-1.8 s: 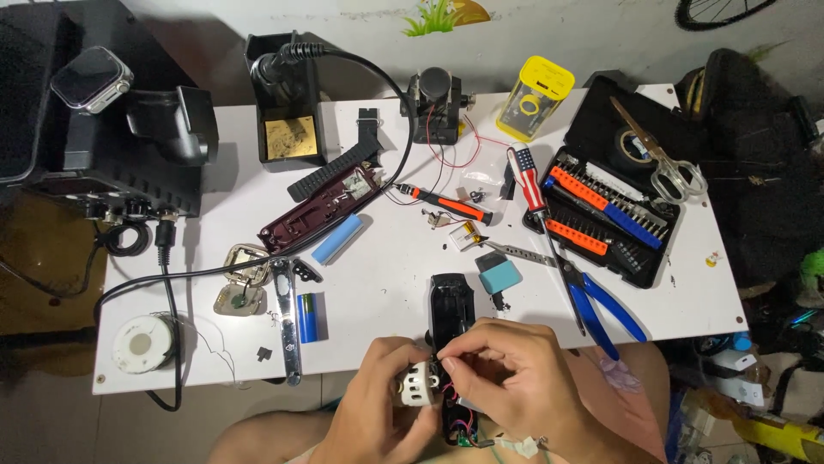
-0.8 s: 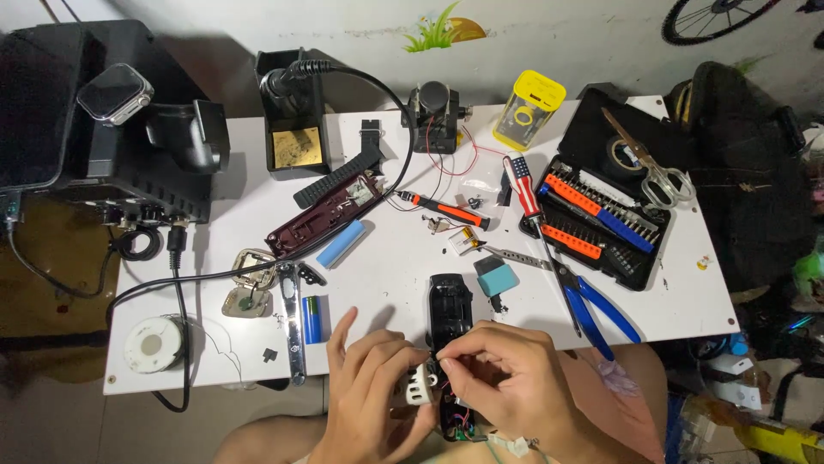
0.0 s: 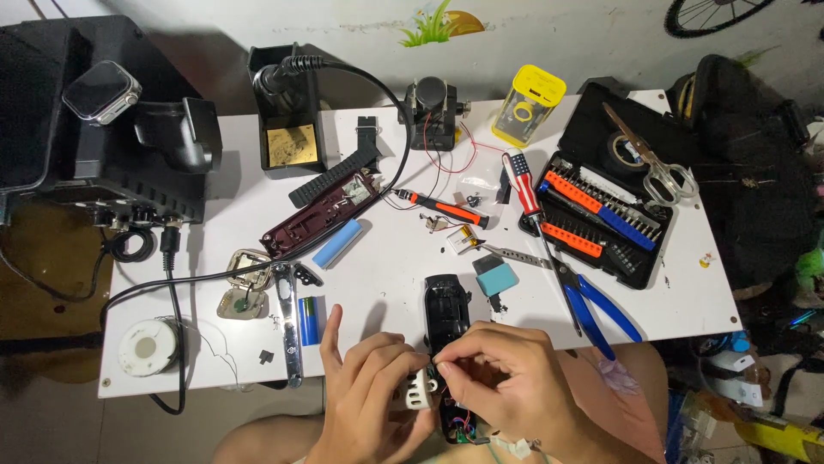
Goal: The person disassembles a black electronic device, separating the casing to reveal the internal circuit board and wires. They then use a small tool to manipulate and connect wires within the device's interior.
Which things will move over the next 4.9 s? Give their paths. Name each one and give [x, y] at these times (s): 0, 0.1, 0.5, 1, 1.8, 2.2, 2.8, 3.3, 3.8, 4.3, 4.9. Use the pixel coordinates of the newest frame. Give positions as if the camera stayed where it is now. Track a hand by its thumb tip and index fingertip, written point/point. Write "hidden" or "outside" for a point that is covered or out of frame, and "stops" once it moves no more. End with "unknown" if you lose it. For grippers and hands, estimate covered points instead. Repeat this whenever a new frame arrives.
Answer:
white electric motor: [417, 389] [417, 389] [417, 389] [418, 390] [413, 395] [413, 395] [412, 397] [412, 398] [412, 399] [416, 385] [409, 367]
left hand: [429, 391]/[422, 361] [429, 393]/[422, 361] [429, 394]/[422, 361] [430, 397]/[422, 364] [433, 397]/[421, 369] [440, 405]/[422, 370] [437, 404]/[422, 373] [436, 406]/[421, 373] [435, 405]/[422, 373] [436, 394]/[422, 359] [416, 377]/[415, 344]
right hand: [441, 366]/[439, 366] [441, 366]/[439, 368] [440, 366]/[439, 368] [441, 365]/[439, 368] [441, 367]/[437, 368] [440, 366]/[437, 369] [441, 369]/[438, 372] [439, 370]/[438, 373] [439, 370]/[438, 375] [470, 339]/[466, 337] [501, 303]/[499, 302]

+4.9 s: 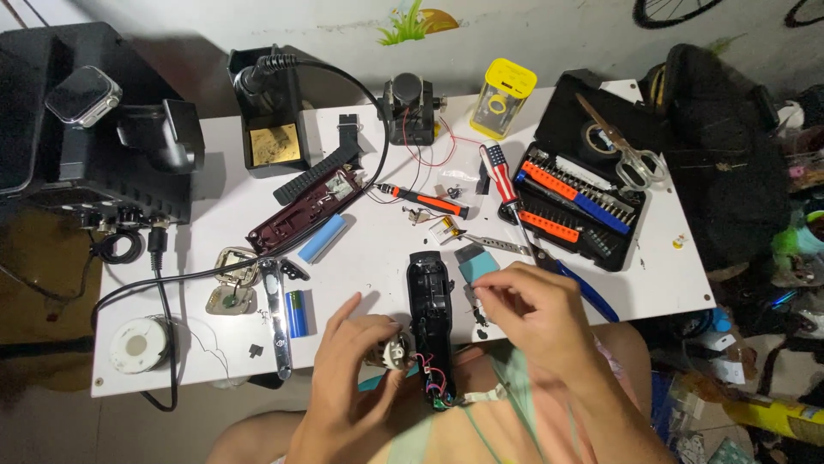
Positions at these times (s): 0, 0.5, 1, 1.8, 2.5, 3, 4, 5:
black clipper casing with circuit board: [431, 329] [431, 329] [424, 368] [424, 297] [443, 278] [433, 285] [431, 294] [417, 288]
white electric motor: [391, 353] [363, 358] outside [298, 413] [315, 347] [301, 337] [297, 362] [280, 367]
green cable with taped connector board: [484, 396] [484, 396] [484, 396] [484, 396] [382, 400] [306, 404] [274, 389] [284, 420]
left hand: [398, 362]/[397, 331] [378, 361]/[365, 333] outside/[335, 435] outside/[355, 420] [396, 371]/[386, 345] [366, 368]/[366, 338] [308, 395]/[357, 369] [294, 417]/[352, 372]
right hand: [480, 290]/[478, 289] [503, 306]/[490, 297] [433, 401]/[396, 353] [436, 347]/[399, 286] [428, 317]/[424, 261] [418, 329]/[437, 244] [419, 335]/[444, 242] [404, 343]/[386, 285]

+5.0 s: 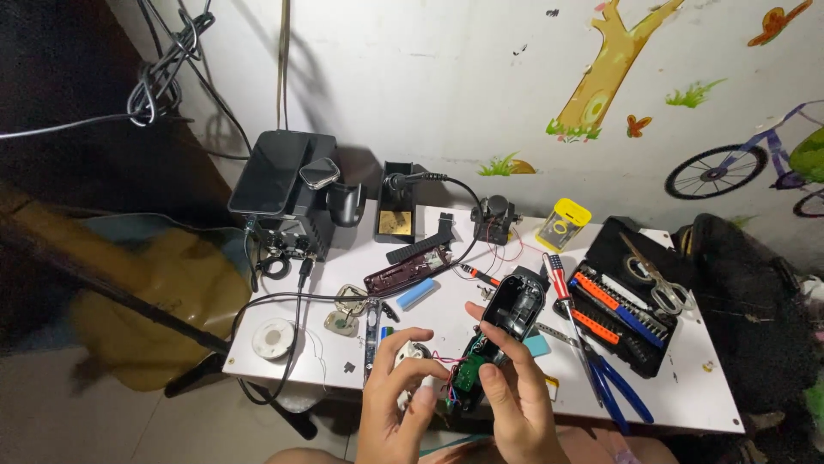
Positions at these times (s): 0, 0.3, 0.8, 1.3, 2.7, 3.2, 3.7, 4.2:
black clipper casing with circuit board: [500, 335] [487, 330] [483, 323] [477, 335] [473, 328] stops
white electric motor: [412, 357] [410, 356] [423, 338] [430, 348] [441, 377] [433, 359] [431, 349] [434, 359]
green cable with taped connector board: [404, 397] [400, 375] hidden hidden [456, 409] hidden hidden hidden
left hand: [427, 384]/[450, 381] [421, 361]/[437, 369] [441, 346]/[452, 352] [450, 350]/[454, 357] [468, 398]/[473, 395] [455, 368]/[459, 376] [454, 356]/[452, 365] [459, 365]/[458, 360]
right hand: [488, 370]/[480, 327] [481, 353]/[493, 298] [482, 328]/[496, 277] [484, 329]/[488, 278] [464, 343]/[463, 301] [464, 328]/[483, 298] [479, 318]/[478, 290] [553, 319]/[543, 292]

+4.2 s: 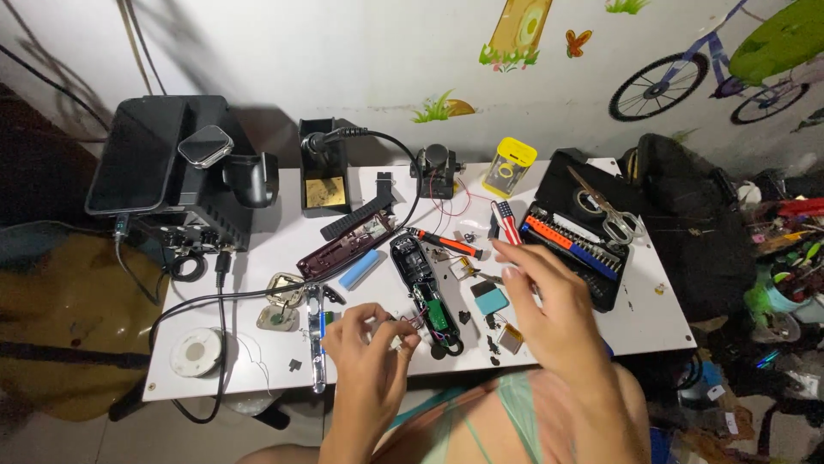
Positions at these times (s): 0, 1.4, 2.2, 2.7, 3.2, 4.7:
white electric motor: [390, 334] [380, 321] stops
small silver pouch battery with yellow tape: [511, 339] [469, 330] [438, 309] [440, 320] [449, 325] hidden
left hand: [414, 340]/[413, 334] [393, 341]/[389, 329] [383, 334]/[384, 322] [391, 339]/[385, 323] [390, 341]/[384, 325] [400, 344]/[407, 332]
right hand: [507, 275]/[494, 246] [447, 336]/[440, 334] [419, 313]/[411, 312] [419, 325]/[414, 325] [422, 329]/[418, 329] [421, 341]/[410, 335]

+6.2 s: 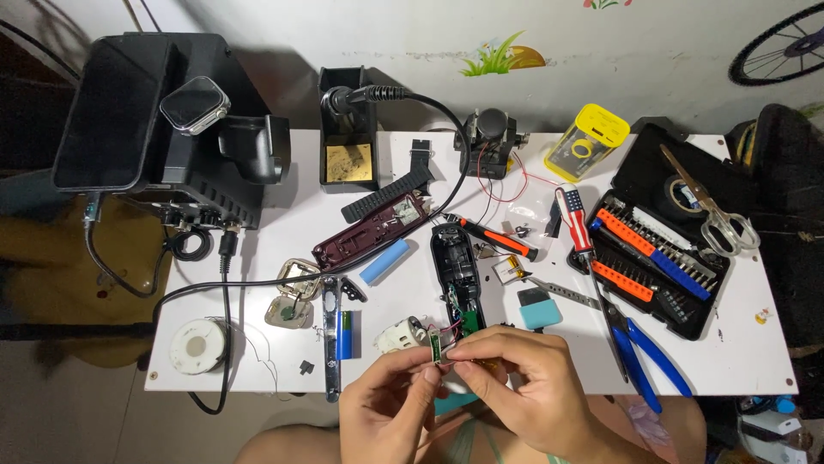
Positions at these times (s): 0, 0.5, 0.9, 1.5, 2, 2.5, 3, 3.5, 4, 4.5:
green cable with taped connector board: [436, 349] [435, 350] [434, 352] [434, 349] [434, 349] [435, 347] [452, 351] stops
left hand: [437, 369]/[437, 354] [438, 370]/[435, 356] [437, 367]/[434, 359] [439, 365]/[434, 361] [439, 363]/[434, 360] [439, 363]/[435, 361] [452, 362]/[451, 359] stops
right hand: [459, 362]/[450, 356] [460, 361]/[456, 359] [459, 363]/[452, 356] [445, 349]/[447, 351] [444, 349]/[446, 351] [448, 349]/[450, 350] [465, 353]/[469, 346] [460, 349]/[464, 346] [461, 341]/[463, 340] [463, 341]/[466, 340]

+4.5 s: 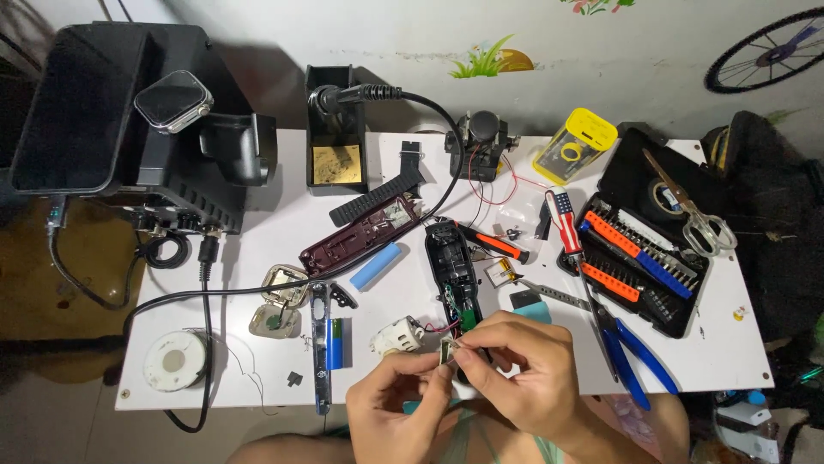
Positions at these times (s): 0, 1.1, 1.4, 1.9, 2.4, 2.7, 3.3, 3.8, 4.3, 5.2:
black clipper casing with circuit board: [455, 286] [455, 286] [455, 286] [455, 303] [454, 303] [451, 307] [456, 306] [461, 321] [463, 345] [463, 345]
small silver pouch battery with yellow tape: hidden hidden [519, 330] hidden hidden hidden hidden hidden [557, 381] [557, 381]
green cable with taped connector board: [445, 352] [453, 378] [469, 398] [415, 401] [383, 388] [361, 379] [311, 373] outside outside hidden
left hand: [447, 365]/[445, 366] [452, 375]/[464, 372] [457, 375]/[478, 380] [440, 377]/[458, 370] [412, 358]/[429, 362] [392, 355]/[406, 353] [349, 358]/[358, 345] [388, 449]/[404, 427] outside outside
right hand: [458, 347]/[461, 346] [524, 319]/[523, 324] [512, 335]/[508, 318] [476, 360]/[454, 316] [474, 361]/[455, 323] [467, 367]/[452, 325] [473, 364]/[459, 322] [490, 373]/[472, 317] outside outside

